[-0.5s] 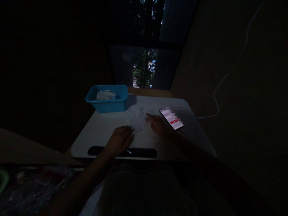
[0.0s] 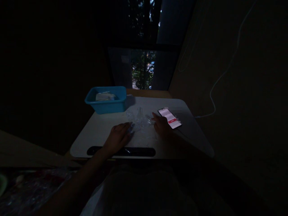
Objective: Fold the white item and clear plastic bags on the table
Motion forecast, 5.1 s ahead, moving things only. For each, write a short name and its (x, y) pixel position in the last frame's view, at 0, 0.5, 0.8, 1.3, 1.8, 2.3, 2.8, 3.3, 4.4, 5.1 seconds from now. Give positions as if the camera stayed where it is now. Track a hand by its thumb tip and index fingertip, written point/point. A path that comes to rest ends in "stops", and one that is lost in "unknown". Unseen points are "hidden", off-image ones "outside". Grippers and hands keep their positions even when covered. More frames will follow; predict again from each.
clear plastic bag: (140, 123) (141, 121) (140, 121) (140, 121) (141, 121) (141, 123) (141, 123) (141, 124) (141, 132) (143, 134)
left hand: (131, 134)/(133, 125) (141, 133)/(142, 125) (141, 133)/(143, 126) (141, 134)/(142, 126) (141, 133)/(142, 125) (127, 119)/(129, 117) (132, 112)/(132, 113) (130, 112)/(132, 111) (131, 143)/(134, 142) (139, 139)/(140, 128)
right hand: (155, 124)/(150, 114) (154, 120)/(151, 111) (155, 119)/(151, 115) (151, 122)/(148, 117) (151, 124)/(150, 117) (158, 126)/(155, 121) (150, 111)/(151, 110) (151, 109)/(151, 111) (154, 138)/(154, 138) (148, 137)/(146, 127)

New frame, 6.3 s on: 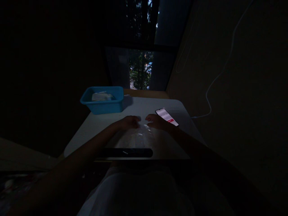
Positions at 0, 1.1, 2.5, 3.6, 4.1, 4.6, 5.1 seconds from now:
clear plastic bag: (141, 132) (136, 128) (140, 129) stops
left hand: (137, 127)/(139, 124) (131, 118)/(130, 119) (129, 124)/(129, 124) (135, 134)/(136, 124) (137, 135)/(135, 124) (132, 135)/(130, 124) (132, 135)/(130, 124)
right hand: (149, 125)/(145, 121) (145, 121)/(145, 121) (149, 123)/(149, 123) (134, 135)/(136, 124) (137, 134)/(140, 124) (143, 133)/(145, 124) (145, 133)/(149, 123)

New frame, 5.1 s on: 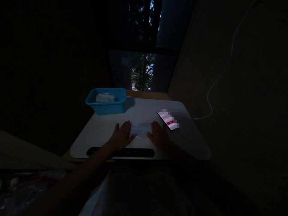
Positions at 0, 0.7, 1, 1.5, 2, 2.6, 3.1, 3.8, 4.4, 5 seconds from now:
clear plastic bag: (141, 130) (136, 128) (135, 128) (139, 129) (141, 130) (142, 130) (141, 127) (139, 123) (140, 119) (140, 119)
left hand: (135, 135)/(133, 124) (132, 134)/(134, 124) (131, 135)/(133, 126) (133, 134)/(134, 126) (133, 134)/(134, 126) (132, 134)/(134, 126) (130, 130)/(131, 122) (137, 122)/(137, 124) (138, 117)/(137, 119) (136, 118)/(135, 119)
right hand: (147, 133)/(151, 124) (135, 134)/(138, 123) (132, 134)/(135, 124) (140, 134)/(144, 124) (146, 132)/(150, 123) (148, 126)/(146, 120) (146, 121)/(145, 121) (145, 121)/(143, 123) (143, 119)/(146, 122) (144, 118)/(146, 120)

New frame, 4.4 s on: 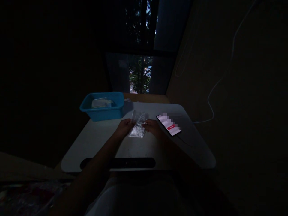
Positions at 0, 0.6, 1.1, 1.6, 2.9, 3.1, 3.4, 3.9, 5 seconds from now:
right hand: (143, 124)/(146, 127) (143, 123)/(145, 125) (143, 123)/(146, 125) (144, 124)/(145, 125) (145, 124)/(144, 126) (145, 123)/(144, 125) (144, 123)/(145, 125) (145, 123)/(143, 124) (144, 124)/(142, 121)

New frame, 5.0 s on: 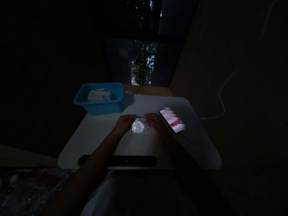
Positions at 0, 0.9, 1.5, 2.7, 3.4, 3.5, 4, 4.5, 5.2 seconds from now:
clear plastic bag: (140, 125) (140, 131) (139, 128) (139, 126) (140, 131) (139, 131) (140, 133) (142, 132) (144, 127)
left hand: (136, 118)/(135, 119) (139, 124)/(138, 124) (137, 122)/(136, 123) (134, 119)/(134, 120) (137, 121)/(136, 123) (138, 122)/(137, 123) (139, 124)/(138, 125) (139, 125)/(139, 125) (138, 122)/(137, 124)
right hand: (146, 120)/(144, 116) (141, 123)/(140, 125) (142, 121)/(143, 124) (147, 116)/(145, 118) (142, 124)/(142, 126) (142, 124)/(142, 125) (141, 123)/(141, 124) (142, 122)/(142, 123) (147, 118)/(147, 120)

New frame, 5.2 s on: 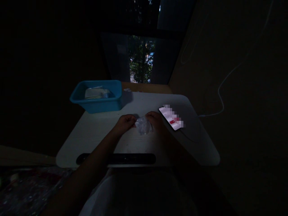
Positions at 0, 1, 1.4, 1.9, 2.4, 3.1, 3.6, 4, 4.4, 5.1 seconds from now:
clear plastic bag: (143, 125) (142, 124) (142, 123) (140, 121) (140, 120) (141, 119) (141, 121) (140, 119) (139, 117) (139, 116)
left hand: (137, 120)/(136, 122) (133, 117)/(131, 119) (137, 119)/(135, 121) (135, 116)/(133, 117) stops

